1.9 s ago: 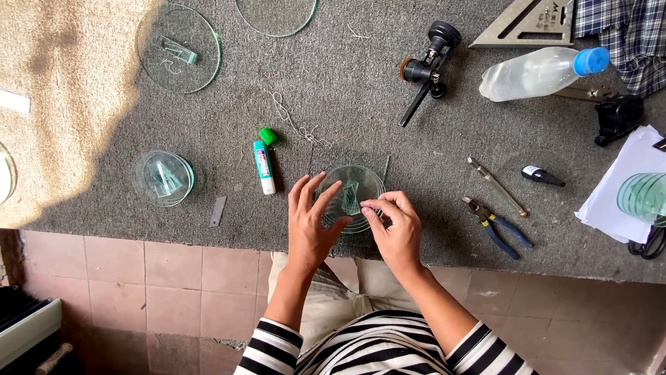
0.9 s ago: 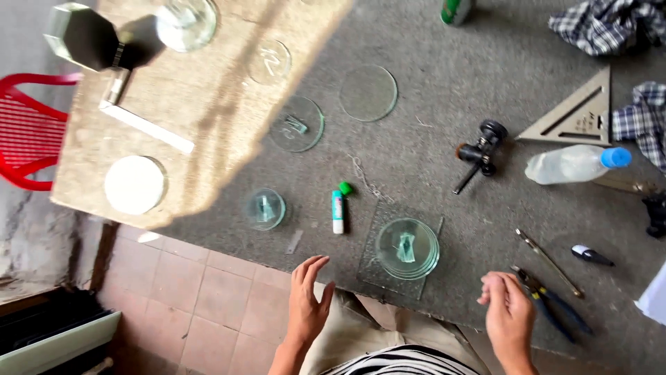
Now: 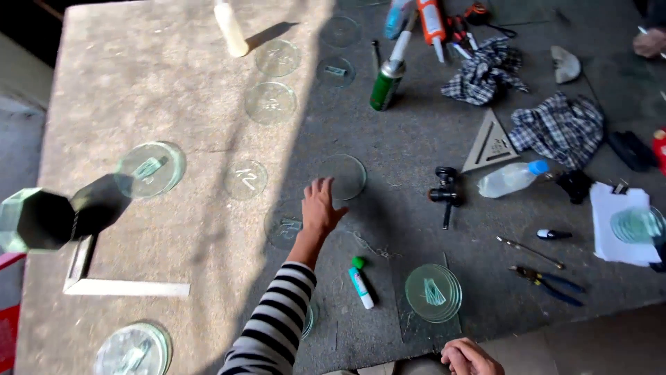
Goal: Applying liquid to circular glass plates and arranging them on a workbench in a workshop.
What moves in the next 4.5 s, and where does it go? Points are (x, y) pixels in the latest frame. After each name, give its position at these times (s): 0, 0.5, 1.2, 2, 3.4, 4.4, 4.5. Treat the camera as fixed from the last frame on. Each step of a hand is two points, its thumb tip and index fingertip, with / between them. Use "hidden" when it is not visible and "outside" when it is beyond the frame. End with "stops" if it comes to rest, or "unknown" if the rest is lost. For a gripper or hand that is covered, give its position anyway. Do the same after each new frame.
plain clear glass disc: (341, 177) (344, 179) (456, 296) (514, 323) (490, 288) (523, 303) (523, 303)
left hand: (346, 211)/(331, 178) (345, 180)/(330, 158) (484, 306)/(475, 272) (491, 292)/(499, 274) (462, 268)/(459, 248) (516, 294)/(506, 290) (518, 288)/(504, 279)
right hand: (449, 341)/(440, 358) (482, 359)/(472, 372) (456, 316)/(451, 318) (539, 319)/(505, 291) (530, 296)/(496, 281) (550, 311)/(529, 304) (546, 300)/(530, 291)

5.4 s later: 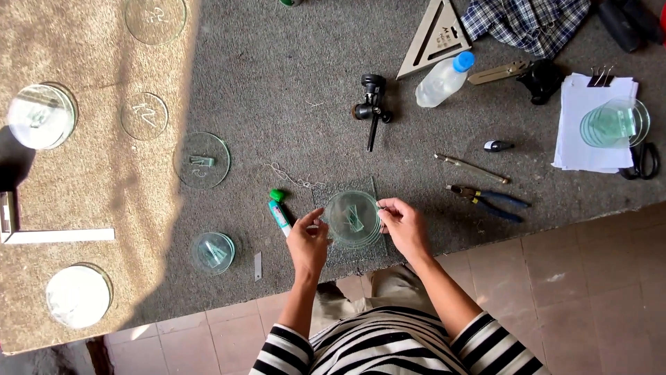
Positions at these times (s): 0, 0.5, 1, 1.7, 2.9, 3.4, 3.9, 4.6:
plain clear glass disc: (352, 217) (351, 216) (351, 216) (351, 217) (344, 244) (306, 266) (243, 231) (299, 126)
left hand: (325, 227)/(321, 211) (324, 227)/(322, 209) (324, 227)/(321, 209) (325, 227)/(321, 208) (309, 243)/(308, 215) (280, 272)/(322, 201) (195, 232)/(250, 201) (264, 148)/(255, 145)
right hand: (381, 213)/(379, 204) (383, 212)/(380, 203) (384, 211)/(379, 201) (384, 211)/(380, 201) (383, 260)/(364, 227) (297, 293)/(298, 253) (340, 294)/(330, 274) (381, 219)/(380, 208)

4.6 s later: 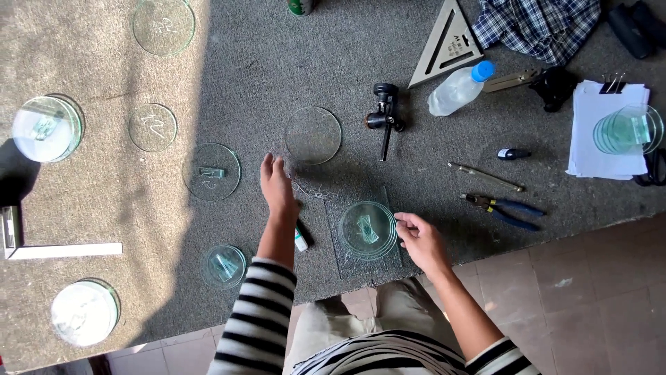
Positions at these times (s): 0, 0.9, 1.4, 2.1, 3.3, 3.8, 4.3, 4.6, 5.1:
tiered stack of small glass discs with glass spacers: (367, 229) (371, 230) (359, 232) (134, 206) (95, 196) stops
left hand: (278, 158)/(269, 155) (343, 240)/(338, 229) (327, 247)/(328, 234) (89, 227)/(105, 221) (121, 316)/(124, 319) outside outside (89, 335)/(76, 327) (95, 313)/(87, 304)
right hand: (399, 228)/(397, 217) (400, 221)/(394, 212) (387, 221)/(381, 210) (155, 187)/(157, 176) unknown

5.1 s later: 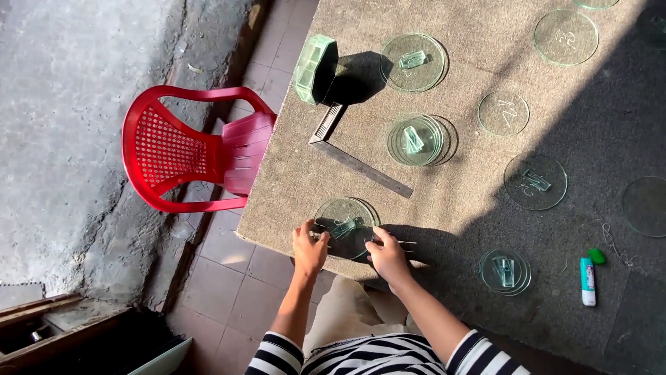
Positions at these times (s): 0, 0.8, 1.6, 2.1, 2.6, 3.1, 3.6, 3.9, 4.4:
large double glass disc with glass spacer: (346, 227) (395, 223) (421, 253) (446, 250) (475, 250) (443, 250) (448, 272) (466, 289) (466, 301)
left hand: (328, 235)/(315, 221) (361, 235)/(351, 202) (385, 192)/(453, 172) (410, 199)/(440, 191) (404, 228)/(405, 233) (382, 230)/(399, 209) (384, 253)/(402, 235) (400, 277)/(415, 256) (402, 264)/(407, 270)
right hand: (367, 246)/(374, 230) (429, 230)/(445, 209) (423, 341)/(418, 297) (473, 323)/(475, 272) (536, 281)/(499, 249) (506, 281)/(471, 252) (502, 293)/(471, 269) (519, 299)/(484, 277) (523, 300)/(487, 284)

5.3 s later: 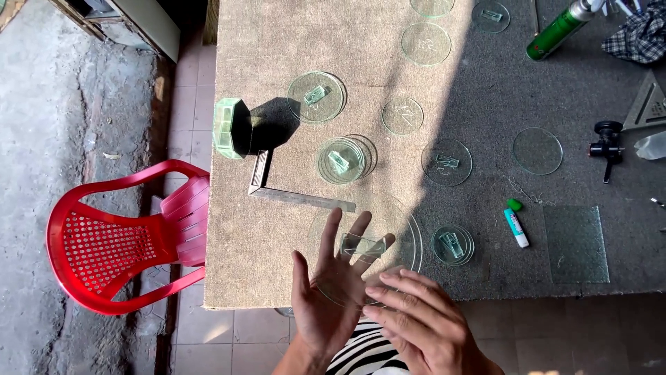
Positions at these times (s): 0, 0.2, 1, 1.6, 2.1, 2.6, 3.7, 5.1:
large double glass disc with glass spacer: (364, 248) (365, 254) (417, 276) (394, 275) (373, 264) (367, 263) (366, 254) (368, 255)
left hand: (295, 253)/(341, 207) (288, 251)/(351, 207) (394, 306)/(416, 246) (385, 284)/(387, 273) (369, 271)/(369, 254) (363, 270)/(363, 254) (366, 262)/(364, 251) (371, 260)/(366, 252)
right hand: (385, 326)/(367, 306) (434, 281)/(426, 260) (429, 259)/(407, 230) (410, 249)/(370, 244) (420, 253)/(387, 252) (438, 277)/(427, 252) (486, 242)/(473, 235) (512, 171)/(517, 160)

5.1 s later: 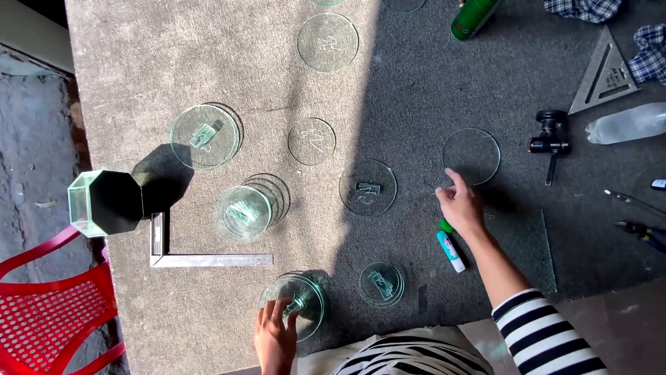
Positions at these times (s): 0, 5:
large double glass disc with glass spacer: (206, 135) (191, 138)
left hand: (296, 311)/(290, 303) (103, 190)/(188, 82)

